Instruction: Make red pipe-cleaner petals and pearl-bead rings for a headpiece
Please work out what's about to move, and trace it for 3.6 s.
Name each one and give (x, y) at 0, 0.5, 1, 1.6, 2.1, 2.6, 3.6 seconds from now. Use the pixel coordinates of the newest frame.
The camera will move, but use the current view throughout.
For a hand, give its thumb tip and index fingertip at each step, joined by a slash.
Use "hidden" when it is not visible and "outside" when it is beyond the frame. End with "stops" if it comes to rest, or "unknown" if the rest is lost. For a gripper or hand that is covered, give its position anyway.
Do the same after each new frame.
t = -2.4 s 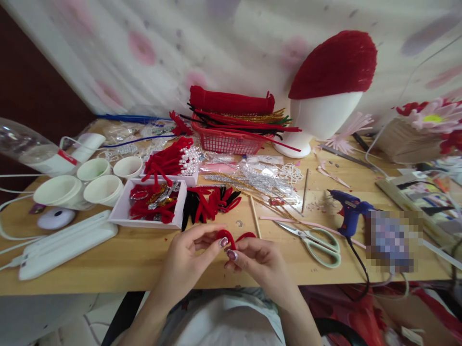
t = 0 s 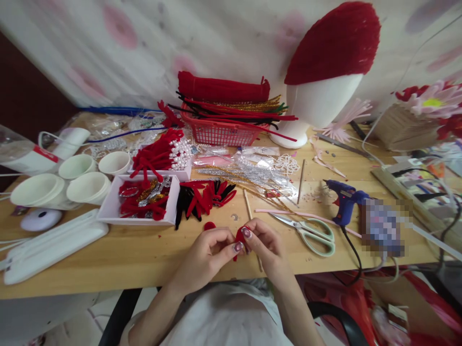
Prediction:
red pipe-cleaner spiral: (209, 227) (209, 227) (209, 227) (209, 227) (214, 234) (218, 241) (215, 231)
red pipe-cleaner spiral: (240, 238) (235, 243) (235, 244) (234, 250) (220, 230) (231, 237) (231, 231)
left hand: (243, 244)/(236, 258) (235, 231)/(231, 246) (233, 229)/(228, 245) (237, 234)/(223, 257) (219, 222)/(214, 242) (221, 225)/(220, 242) (206, 233)/(212, 226)
right hand: (243, 229)/(243, 242) (241, 231)/(245, 246) (243, 229)/(242, 243) (240, 232)/(235, 249) (224, 245)/(235, 272) (234, 232)/(225, 227) (238, 232)/(236, 229)

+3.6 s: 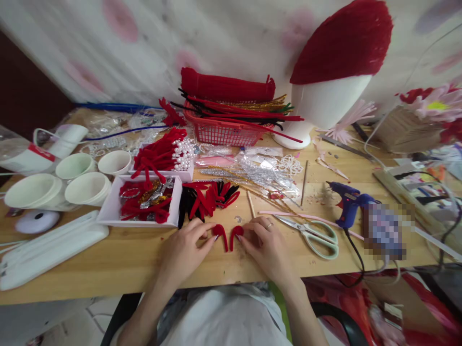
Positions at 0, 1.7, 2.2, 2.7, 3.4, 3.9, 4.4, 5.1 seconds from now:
left hand: (210, 235)/(216, 228) (368, 328)/(372, 263) (289, 186)/(317, 146) (233, 131)/(268, 126) (222, 258)/(238, 243) (226, 265)/(232, 240) (224, 260)/(232, 240) (210, 234)/(217, 224)
right hand: (242, 234)/(241, 231) (335, 208)/(283, 176) (301, 183)/(262, 159) (244, 226)/(242, 183) (247, 232)/(241, 228) (246, 234)/(243, 230) (249, 234)/(244, 225) (246, 235)/(243, 230)

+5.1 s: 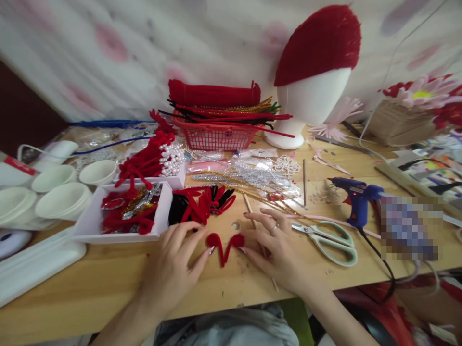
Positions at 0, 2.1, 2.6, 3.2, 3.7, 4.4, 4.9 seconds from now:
red pipe-cleaner spiral: (236, 242) hidden hidden hidden (229, 249) stops
white pearl bead string: hidden (165, 143) (132, 74) hidden (225, 202) (212, 193) (212, 189)
left hand: (202, 245)/(209, 232) (164, 142)/(165, 140) (119, 30)/(126, 36) unknown

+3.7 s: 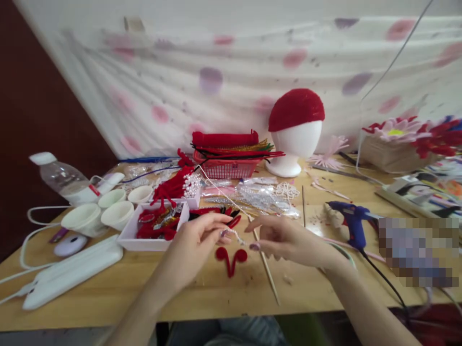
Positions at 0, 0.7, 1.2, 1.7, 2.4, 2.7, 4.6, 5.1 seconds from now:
white pearl bead string: (230, 213) (221, 211) (221, 208) (223, 210) (213, 196) (230, 182) hidden hidden
left hand: (223, 227)/(232, 219) (210, 254)/(220, 250) (212, 250)/(220, 242) (212, 251)/(222, 247) (228, 246)/(232, 217) (224, 162)/(231, 174) (156, 160)/(155, 160) (143, 131)/(143, 132)
right hand: (250, 242)/(246, 236) (232, 251)/(227, 255) (229, 250)/(223, 256) (230, 254)/(223, 260) (222, 228)/(211, 234) (238, 190)/(233, 175) unknown

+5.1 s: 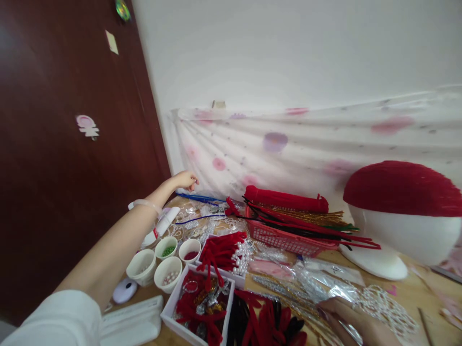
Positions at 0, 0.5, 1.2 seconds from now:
left hand: (204, 184)/(203, 183) (219, 173)/(226, 178) (217, 214)/(217, 210)

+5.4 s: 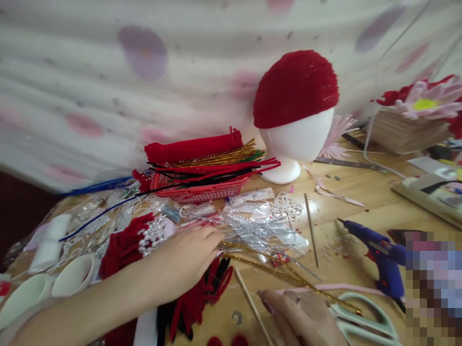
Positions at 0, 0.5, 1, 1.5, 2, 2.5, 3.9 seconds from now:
small clear bag of white pearl beads: (251, 197) (251, 197) (251, 197) (251, 197) (252, 196) (253, 193) (225, 300)
left hand: (215, 248)/(226, 238) (230, 263)/(256, 261) (239, 248)/(260, 253) (255, 219)/(255, 216) (238, 204)/(237, 200) (235, 198)/(229, 204) (159, 326)/(163, 291)

